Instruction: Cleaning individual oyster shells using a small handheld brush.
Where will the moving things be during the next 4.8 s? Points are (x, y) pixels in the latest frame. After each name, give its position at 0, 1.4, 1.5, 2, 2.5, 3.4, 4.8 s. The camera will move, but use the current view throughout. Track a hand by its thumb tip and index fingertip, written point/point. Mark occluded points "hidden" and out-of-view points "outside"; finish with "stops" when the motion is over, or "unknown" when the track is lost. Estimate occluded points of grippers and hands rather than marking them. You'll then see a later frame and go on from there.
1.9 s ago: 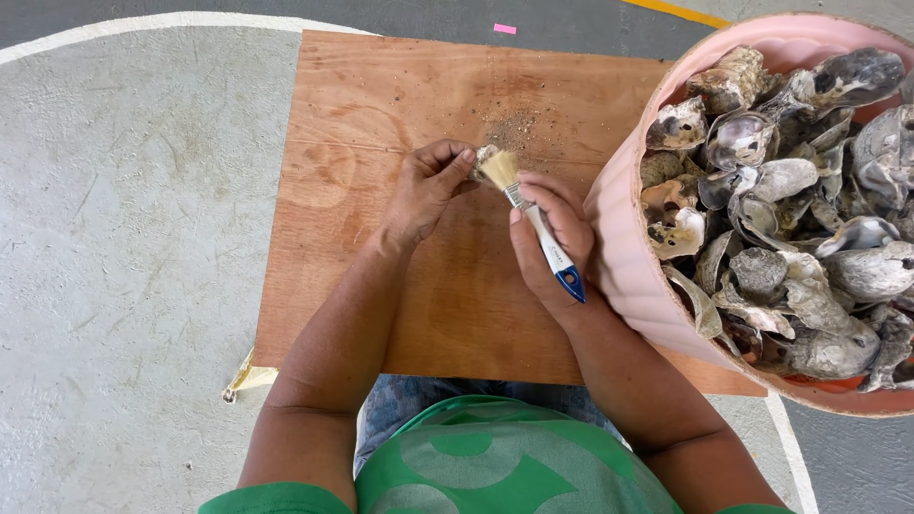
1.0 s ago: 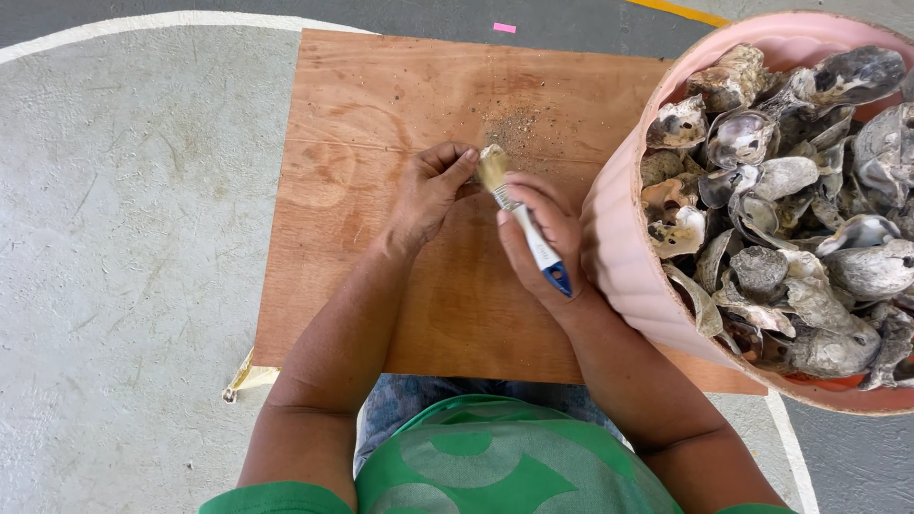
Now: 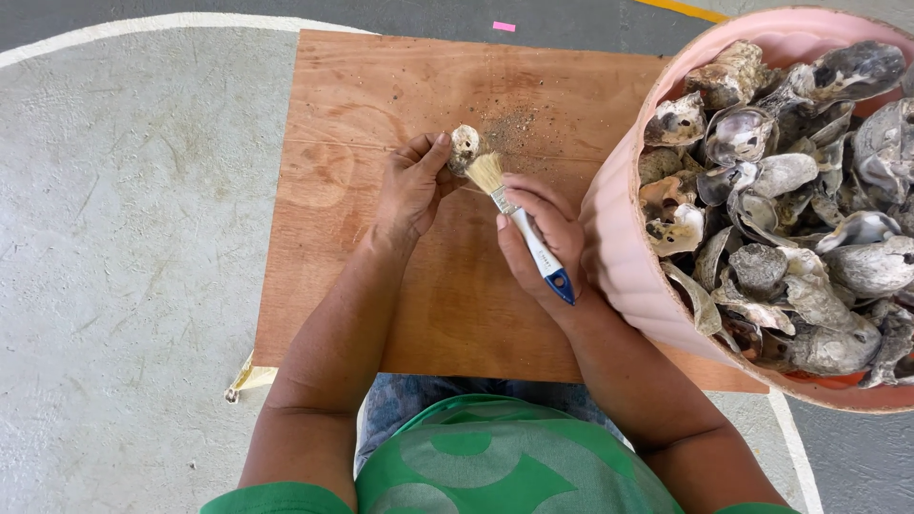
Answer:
small brush with white and blue handle: (521, 224) (523, 233) (534, 225) (506, 244) (507, 243) (511, 236) (529, 223)
left hand: (444, 136)/(455, 144) (445, 139)/(458, 145) (447, 140)/(461, 146) (449, 142)/(459, 152) (452, 141)/(462, 151) (451, 146)/(460, 157) (459, 148)/(469, 153)
right hand: (502, 216)/(506, 191) (500, 223)/(501, 209) (512, 213)/(517, 193) (479, 237)/(479, 218) (480, 236)/(478, 219) (484, 228)/(485, 210) (505, 214)/(514, 190)

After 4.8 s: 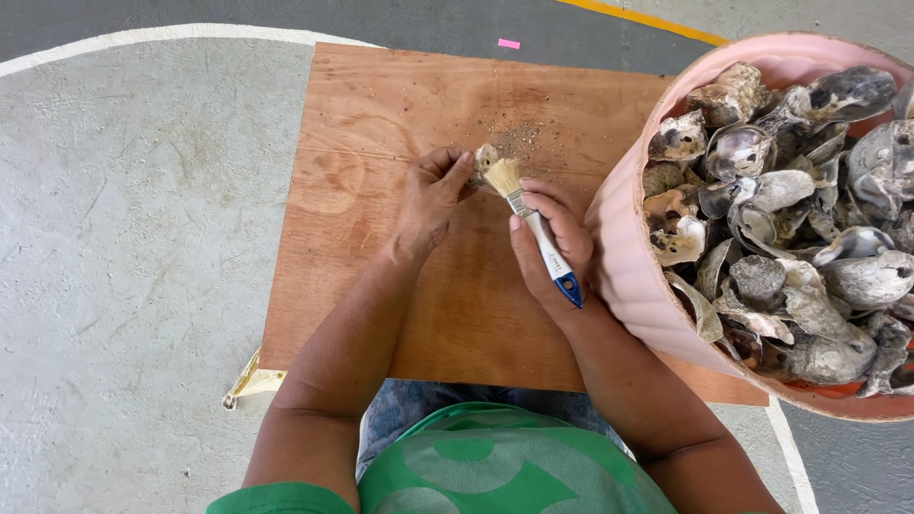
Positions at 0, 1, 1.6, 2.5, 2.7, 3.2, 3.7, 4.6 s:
small brush with white and blue handle: (536, 228) (529, 234) (513, 248) (523, 232) (516, 243) (519, 243) (517, 244) (535, 232)
right hand: (512, 220)/(521, 196) (505, 226)/(509, 208) (485, 244)/(486, 227) (497, 224)/(502, 203) (485, 238)/(489, 219) (493, 238)/(495, 218) (490, 236)/(496, 215) (513, 221)/(521, 200)

